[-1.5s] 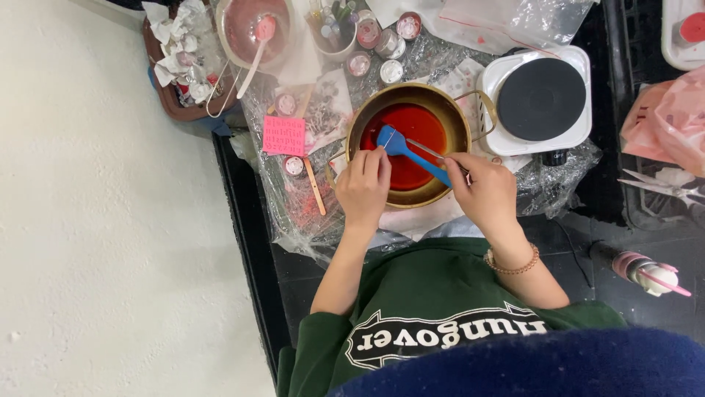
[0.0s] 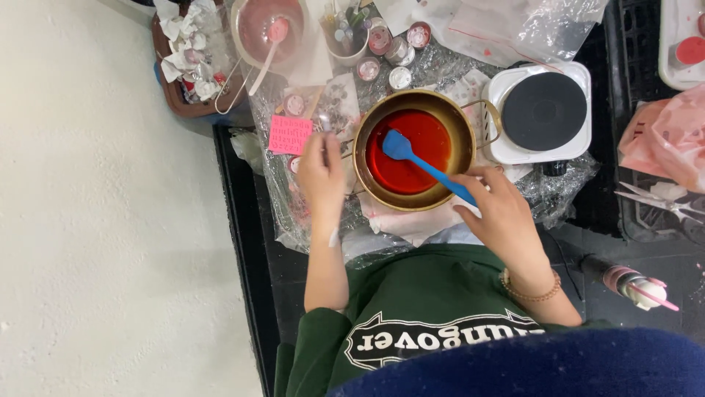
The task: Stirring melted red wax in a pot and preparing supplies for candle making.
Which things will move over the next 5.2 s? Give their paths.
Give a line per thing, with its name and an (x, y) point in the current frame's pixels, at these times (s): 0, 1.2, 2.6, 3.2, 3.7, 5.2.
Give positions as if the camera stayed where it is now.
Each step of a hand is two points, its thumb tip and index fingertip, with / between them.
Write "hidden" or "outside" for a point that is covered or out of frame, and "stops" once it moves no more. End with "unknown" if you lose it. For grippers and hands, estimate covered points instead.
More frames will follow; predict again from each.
blue silicone spatula: (427, 168) (463, 150) (452, 162) (476, 168) (452, 158) (459, 179)
left hand: (334, 136)/(338, 135) (312, 169)/(308, 168) (342, 165)/(340, 169) stops
right hand: (456, 208)/(454, 179) (492, 154)/(488, 155) (472, 164)/(467, 171) (527, 153)/(499, 178) (473, 164)/(464, 173) (487, 171)/(476, 186)

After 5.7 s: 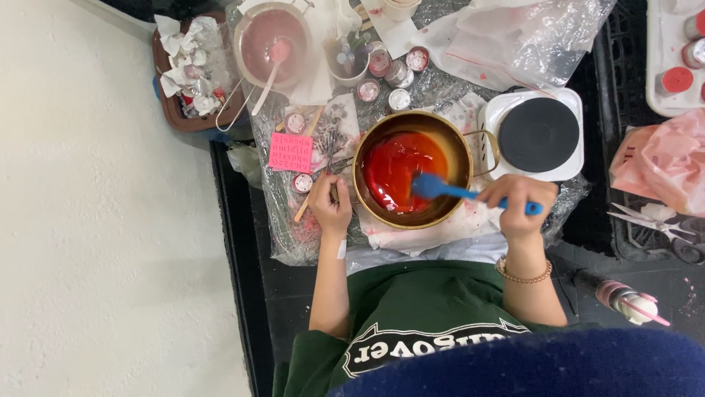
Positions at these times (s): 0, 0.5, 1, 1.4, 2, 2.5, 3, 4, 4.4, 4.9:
blue silicone spatula: (469, 195) (456, 179) (451, 203) (451, 201) (452, 176) (445, 194) (464, 185) (440, 188) (443, 188) (459, 202)
right hand: (514, 180)/(494, 201) (480, 182)/(470, 196) (484, 189)/(473, 212) (486, 188)/(474, 205) (470, 181)/(461, 189) (478, 183)/(465, 203) (517, 173)/(483, 195) (457, 189)/(454, 202) (462, 184)/(459, 201) (492, 183)/(480, 208)

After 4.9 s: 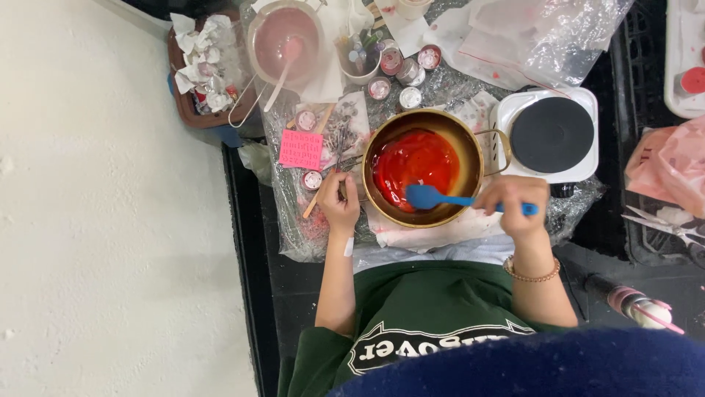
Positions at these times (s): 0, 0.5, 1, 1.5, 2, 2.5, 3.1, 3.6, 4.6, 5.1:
blue silicone spatula: (467, 202) (477, 177) (454, 183) (470, 201) (482, 172) (462, 193) (491, 171) (457, 174) (432, 186) (448, 196)
right hand: (502, 183)/(489, 208) (520, 171)/(495, 190) (480, 182)/(468, 197) (510, 181)/(492, 207) (518, 167)/(500, 186) (488, 177)/(482, 203) (526, 166)/(509, 185) (470, 178)/(467, 187) (432, 205)/(441, 203) (455, 193)/(451, 205)

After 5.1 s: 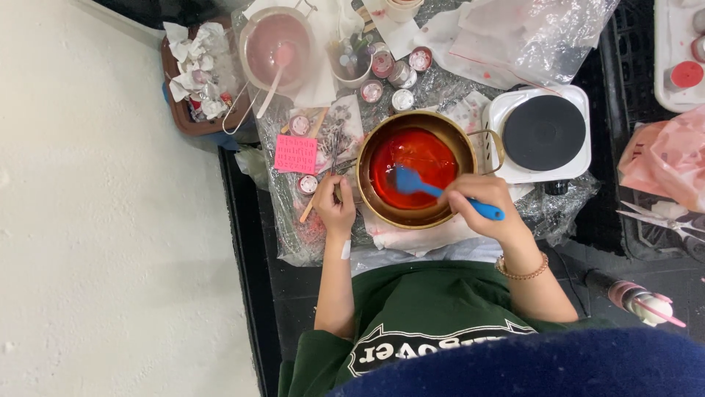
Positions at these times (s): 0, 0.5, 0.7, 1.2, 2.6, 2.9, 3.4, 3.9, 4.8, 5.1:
blue silicone spatula: (443, 194) (461, 202) (448, 187) (463, 190) (494, 187) (503, 186) (503, 191) (474, 170) (448, 190) (466, 184)
left hand: (343, 178)/(344, 182) (343, 178)/(345, 182) (344, 178)/(344, 182) (343, 179)/(343, 182) (344, 177)/(344, 182) (343, 177)/(344, 180) (344, 176)/(344, 181) (349, 176)/(335, 158) (350, 176)/(345, 162) (356, 181)/(346, 168)
right hand: (450, 190)/(446, 203) (483, 187)/(477, 212) (457, 190)/(451, 196) (481, 181)/(475, 200) (519, 188)/(507, 200) (536, 191)/(517, 195) (530, 190)/(515, 196) (476, 179)/(482, 167) (445, 205)/(447, 193) (469, 186)/(478, 166)

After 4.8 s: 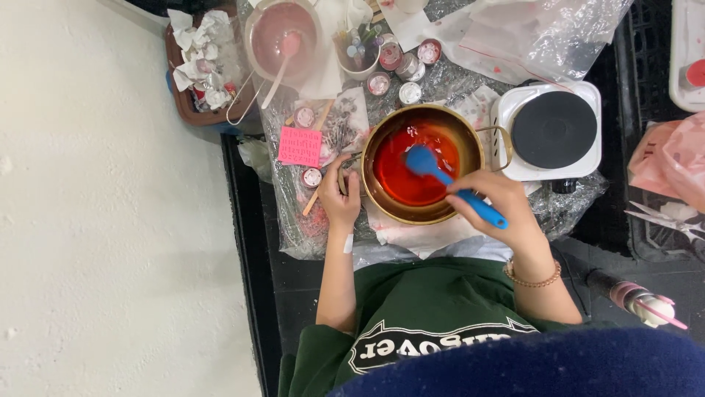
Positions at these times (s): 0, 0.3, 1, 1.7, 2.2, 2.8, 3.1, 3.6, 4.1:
blue silicone spatula: (453, 185) (472, 180) (475, 198) (464, 179) (451, 195) (480, 192) (470, 203) (473, 179) (449, 182)
right hand: (449, 201)/(452, 189) (474, 182)/(484, 161) (486, 181)/(486, 176) (468, 180)/(470, 192) (451, 204)/(465, 210) (488, 186)/(482, 198) (481, 193)/(477, 206) (472, 176)/(470, 182) (447, 202)/(457, 198)

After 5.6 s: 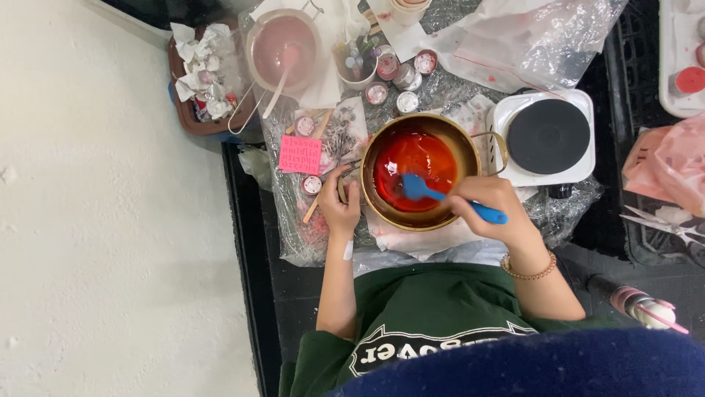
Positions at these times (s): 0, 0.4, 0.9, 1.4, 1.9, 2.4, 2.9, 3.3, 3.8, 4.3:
blue silicone spatula: (449, 200) (458, 206) (462, 177) (442, 197) (476, 192) (483, 173) (445, 204) (454, 175) (453, 174) (434, 183)
right hand: (451, 200)/(451, 206) (465, 198)/(468, 211) (463, 179)/(461, 182) (442, 204)/(444, 204) (486, 187)/(481, 200) (488, 169)/(485, 174) (445, 208)/(449, 210) (454, 182)/(455, 181) (453, 181)/(453, 181) (434, 193)/(437, 192)

